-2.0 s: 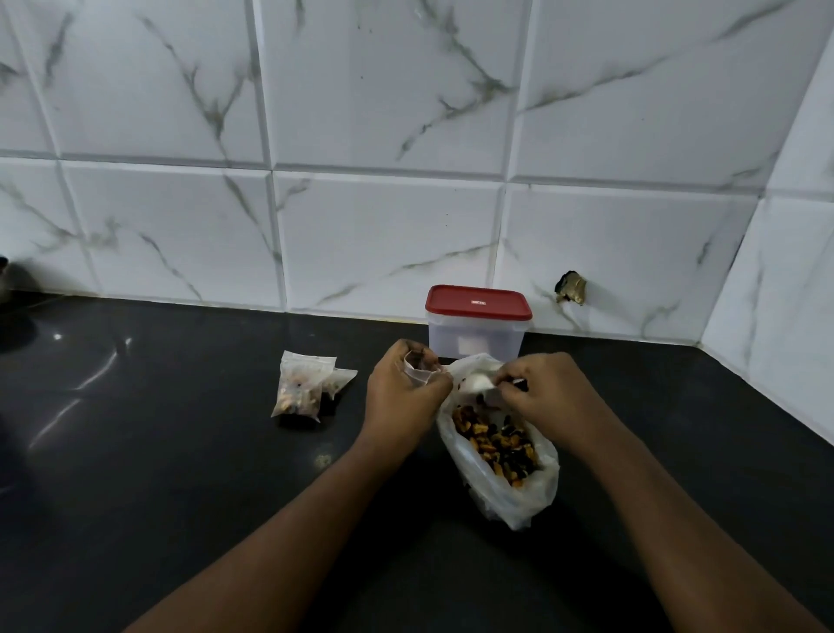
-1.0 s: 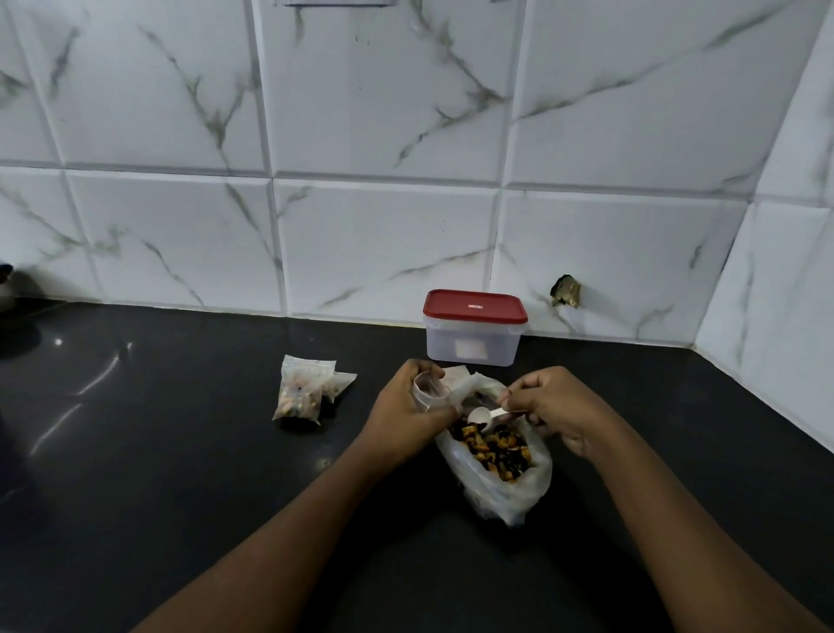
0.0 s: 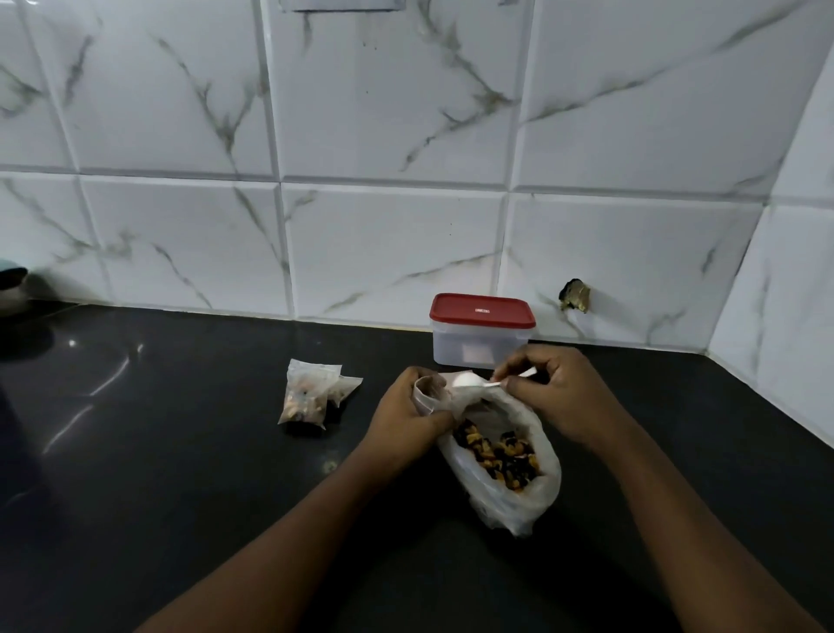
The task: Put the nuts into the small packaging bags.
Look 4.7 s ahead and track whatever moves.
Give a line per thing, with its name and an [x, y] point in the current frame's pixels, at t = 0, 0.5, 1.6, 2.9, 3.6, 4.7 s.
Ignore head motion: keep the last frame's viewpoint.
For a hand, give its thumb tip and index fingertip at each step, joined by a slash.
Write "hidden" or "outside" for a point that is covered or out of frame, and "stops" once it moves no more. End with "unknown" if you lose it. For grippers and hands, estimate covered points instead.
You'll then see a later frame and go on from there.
small white plastic measuring spoon: [481, 382] [497, 417] [479, 387] [501, 425] [458, 390] [500, 412]
right hand: [503, 383]/[495, 379] [503, 409]/[489, 410] [497, 386]/[488, 383] [518, 418]/[508, 419] [484, 396]/[473, 386] [522, 406]/[509, 407]

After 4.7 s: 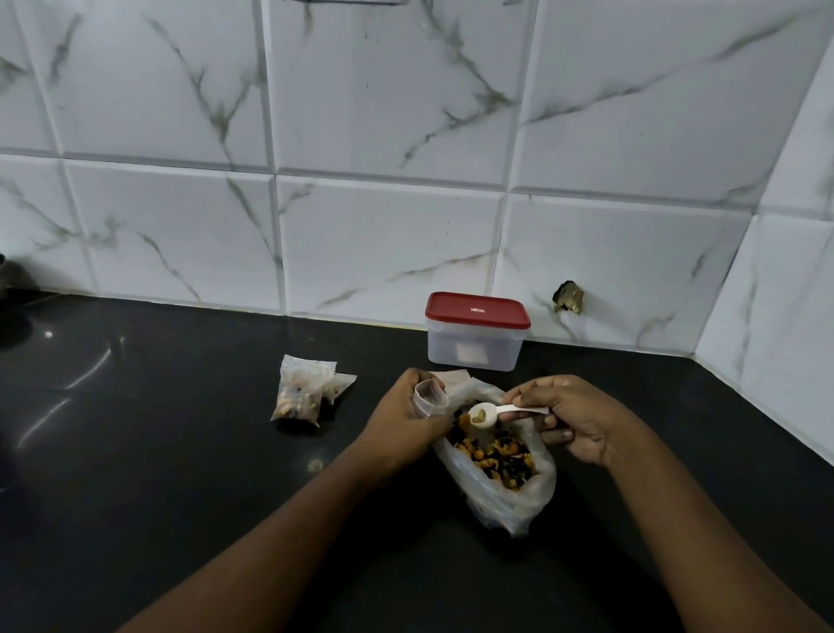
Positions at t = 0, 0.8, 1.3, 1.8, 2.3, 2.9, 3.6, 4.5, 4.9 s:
small white plastic measuring spoon: [496, 411] [477, 417] [499, 420] [493, 421] [468, 383] [491, 410] [490, 429] [483, 381] [464, 382]
right hand: [518, 405]/[505, 406] [499, 416]/[482, 417] [509, 414]/[495, 419] [513, 411]/[500, 414] [492, 388]/[477, 383] [507, 403]/[492, 405] [505, 415]/[493, 422] [506, 385]/[493, 381] [486, 391]/[473, 383]

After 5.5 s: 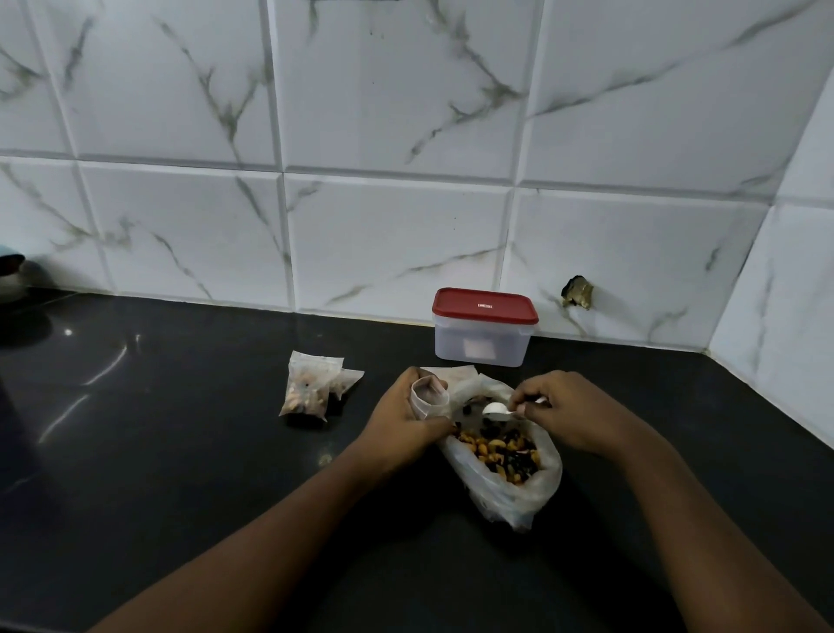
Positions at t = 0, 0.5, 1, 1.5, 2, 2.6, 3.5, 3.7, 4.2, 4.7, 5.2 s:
small white plastic measuring spoon: [507, 411] [489, 425] [492, 391] [484, 386] [518, 408] [503, 415] [505, 404] [510, 414] [506, 411] [504, 412] [501, 421]
right hand: [519, 408]/[503, 412] [502, 413]/[493, 418] [514, 389]/[501, 389] [504, 386]/[491, 380] [528, 405]/[515, 408] [512, 404]/[497, 408] [516, 401]/[499, 406] [520, 407]/[509, 417] [517, 402]/[504, 411] [512, 406]/[503, 417] [510, 410]/[505, 419]

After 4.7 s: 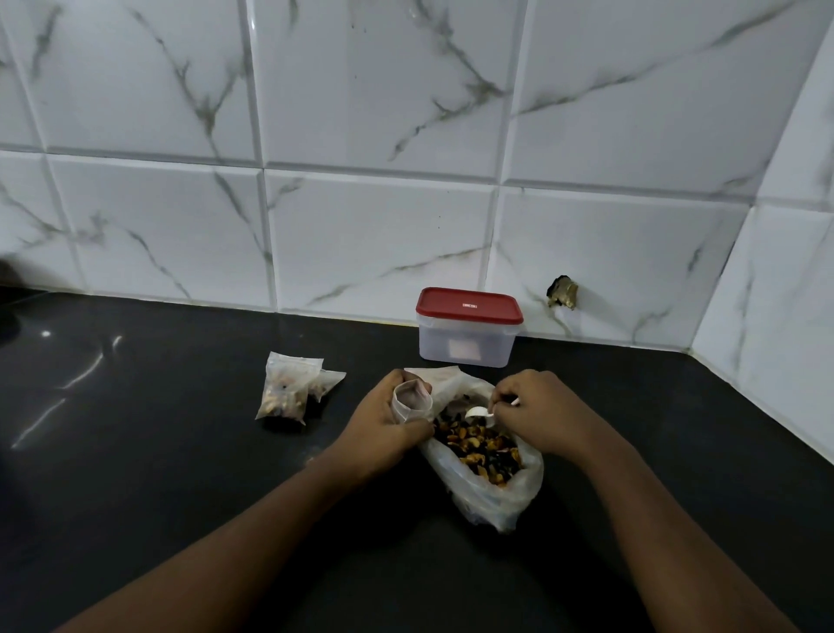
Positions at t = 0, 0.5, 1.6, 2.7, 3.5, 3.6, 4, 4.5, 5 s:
small white plastic measuring spoon: [487, 414] [484, 423] [433, 409] [489, 418] [441, 392] [466, 385] [494, 411] [516, 424] [484, 412]
right hand: [495, 407]/[486, 418] [493, 411]/[488, 420] [452, 408]/[436, 396] [501, 409]/[493, 417] [461, 397]/[447, 384] [482, 388]/[469, 379] [509, 410]/[494, 405] [523, 417]/[512, 419] [492, 409]/[477, 412]

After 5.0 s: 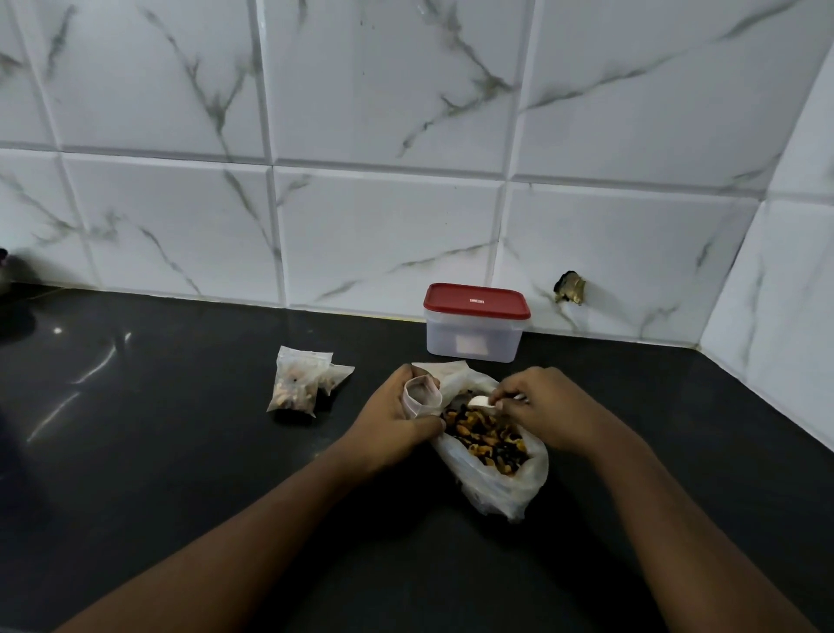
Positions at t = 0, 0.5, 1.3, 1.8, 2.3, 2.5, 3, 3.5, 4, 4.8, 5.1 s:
small white plastic measuring spoon: [491, 406] [499, 402] [490, 382] [483, 415] [489, 386] [450, 382] [480, 400] [483, 401] [498, 410] [487, 393] [441, 398]
right hand: [499, 403]/[485, 406] [514, 397]/[504, 403] [500, 380]/[487, 381] [490, 404]/[486, 413] [507, 379]/[499, 381] [472, 380]/[460, 375] [491, 398]/[476, 397] [494, 404]/[478, 399] [502, 401]/[499, 412] [503, 388]/[493, 392] [462, 402]/[448, 392]

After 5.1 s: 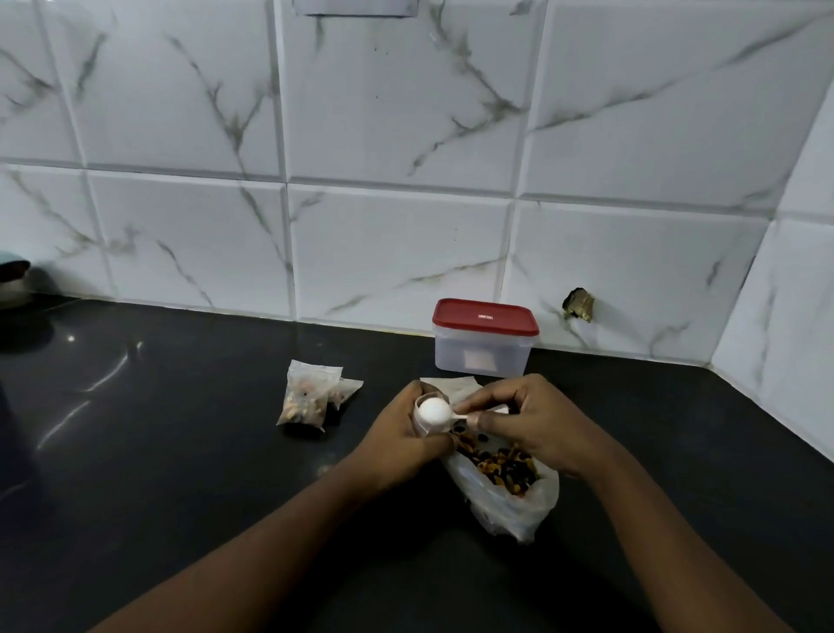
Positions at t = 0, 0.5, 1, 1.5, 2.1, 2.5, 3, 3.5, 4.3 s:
small white plastic measuring spoon: [450, 415] [512, 438] [507, 424] [509, 424] [515, 429] [495, 427] [503, 435] [512, 424] [465, 385]
right hand: [471, 419]/[457, 409] [529, 430]/[510, 432] [521, 413]/[508, 416] [518, 425]/[506, 418] [520, 428]/[513, 431] [503, 425]/[492, 430] [507, 425]/[508, 440] [523, 413]/[527, 428] [487, 395]/[472, 382]

